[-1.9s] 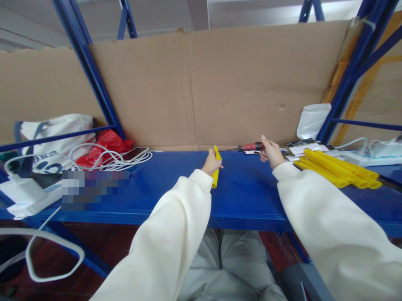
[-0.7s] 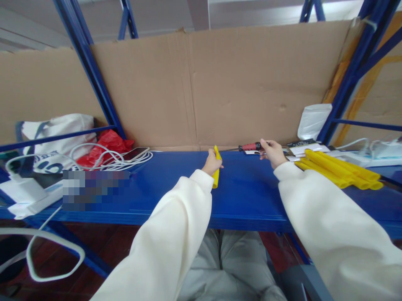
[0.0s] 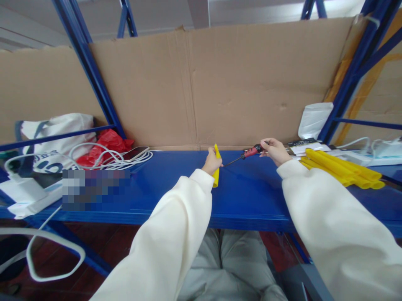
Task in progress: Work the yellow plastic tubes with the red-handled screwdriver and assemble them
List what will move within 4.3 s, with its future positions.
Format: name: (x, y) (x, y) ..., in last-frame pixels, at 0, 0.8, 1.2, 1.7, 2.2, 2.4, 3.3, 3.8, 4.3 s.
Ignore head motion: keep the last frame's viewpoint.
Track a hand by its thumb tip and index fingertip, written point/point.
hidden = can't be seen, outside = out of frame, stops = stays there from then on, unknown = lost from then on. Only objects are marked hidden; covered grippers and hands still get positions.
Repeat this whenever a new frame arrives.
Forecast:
red-handled screwdriver: (251, 152) (236, 167) stops
yellow T-shaped plastic scraper: (217, 170) (228, 167) (230, 167) (225, 167) (225, 169) (225, 169) (227, 170) (231, 168) (229, 166)
left hand: (223, 158)/(217, 150) (234, 164)/(235, 153) (237, 165)/(238, 155) (231, 162)/(231, 152) (230, 160)/(229, 152) (232, 160)/(230, 152) (234, 161)/(232, 152) (239, 156)/(235, 149) (238, 155)/(238, 150)
right hand: (255, 143)/(261, 143) (236, 159)/(239, 157) (236, 153)/(240, 154) (240, 151)/(244, 153) (268, 158)/(266, 159) (268, 156)/(266, 156) (269, 155)/(268, 157) (260, 142)/(256, 146) (247, 141)/(234, 149)

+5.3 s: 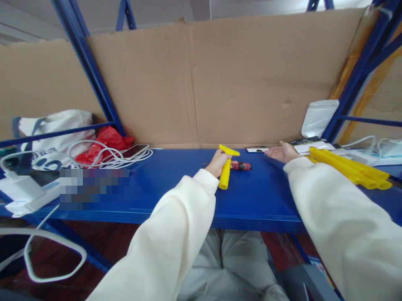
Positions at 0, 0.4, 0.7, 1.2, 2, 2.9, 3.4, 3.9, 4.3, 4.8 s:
yellow T-shaped plastic scraper: (226, 167) (227, 168) (226, 167) (226, 168) (231, 168) (228, 168) (228, 168) (229, 167) (241, 158) (242, 162)
thin metal scraper blade: hidden hidden hidden hidden (248, 154) (277, 157) (277, 157) (277, 157) hidden hidden
left hand: (232, 157)/(230, 149) (231, 157)/(229, 149) (231, 157)/(229, 149) (232, 158)/(231, 149) (241, 160)/(240, 151) (237, 158)/(235, 149) (237, 158)/(234, 149) (238, 160)/(237, 150) (234, 163)/(247, 158) (237, 166)/(250, 160)
right hand: (279, 142)/(267, 147) (276, 144)/(267, 149) (277, 142)/(266, 145) (269, 156)/(262, 157) (245, 156)/(249, 158) (285, 156)/(284, 154) (280, 158)/(280, 161) (279, 160)/(276, 161) (256, 155)/(250, 150) (249, 156)/(239, 155)

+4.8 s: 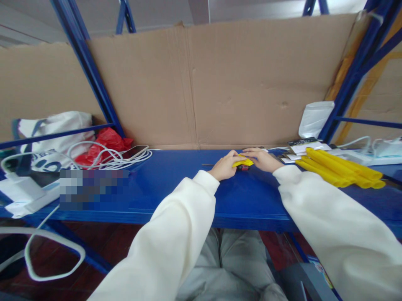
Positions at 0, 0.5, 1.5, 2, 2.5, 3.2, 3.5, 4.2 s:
yellow T-shaped plastic scraper: (241, 162) (241, 161) (240, 161) (240, 160) (240, 157) (245, 148) (249, 147) (237, 152)
left hand: (235, 167)/(248, 160) (234, 166)/(246, 153) (234, 166)/(245, 156) (234, 166)/(244, 155) (233, 164)/(242, 152) (235, 163)/(245, 147) (245, 165)/(250, 156) (242, 154)/(238, 151)
right hand: (248, 156)/(237, 156) (249, 156)/(240, 157) (252, 158)/(251, 157) (250, 163)/(246, 164) (249, 148)/(245, 151) (260, 136)/(259, 138) (258, 138)/(261, 133) (243, 147)/(237, 152)

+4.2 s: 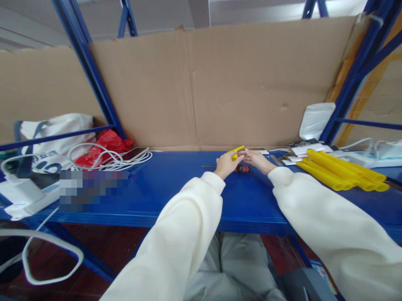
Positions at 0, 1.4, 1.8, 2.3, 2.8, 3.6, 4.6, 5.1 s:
left hand: (242, 156)/(238, 153) (245, 158)/(244, 163) (244, 158)/(244, 162) (243, 159)/(244, 165) (243, 158)/(244, 164) stops
right hand: (243, 148)/(237, 154) (260, 147)/(256, 151) (248, 159)/(248, 163) (250, 165)/(244, 166) (249, 164)/(241, 163) (248, 164)/(242, 163) (251, 165)/(244, 164) (257, 160)/(252, 157)

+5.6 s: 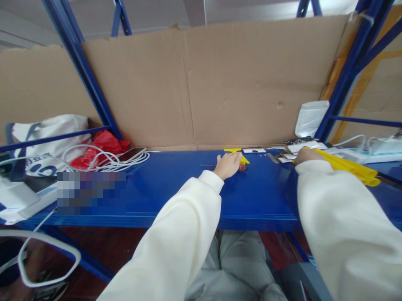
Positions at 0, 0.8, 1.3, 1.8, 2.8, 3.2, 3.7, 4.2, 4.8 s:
yellow T-shaped plastic scraper: hidden (294, 156) (297, 156) (292, 152) (242, 156) (243, 155) (228, 151) (229, 146) (227, 146)
black-and-white packaging card: hidden (285, 151) (285, 136) (290, 130) (228, 143) (231, 141) (216, 137) (227, 140) (225, 141)
left hand: (240, 154)/(241, 154) (238, 153)/(241, 155) (238, 154)/(240, 155) (238, 154)/(241, 155) (226, 143)/(225, 149) (228, 146)/(233, 145) (212, 140)/(217, 140) (220, 139)/(225, 139) (215, 140)/(219, 139)
right hand: (299, 158)/(298, 156) (289, 155)/(294, 154) (289, 144)/(296, 143) (290, 139)/(293, 137) (235, 150)/(236, 145) (235, 150)/(238, 145) (229, 154)/(234, 149) (230, 148)/(234, 147) (235, 134)/(237, 142)

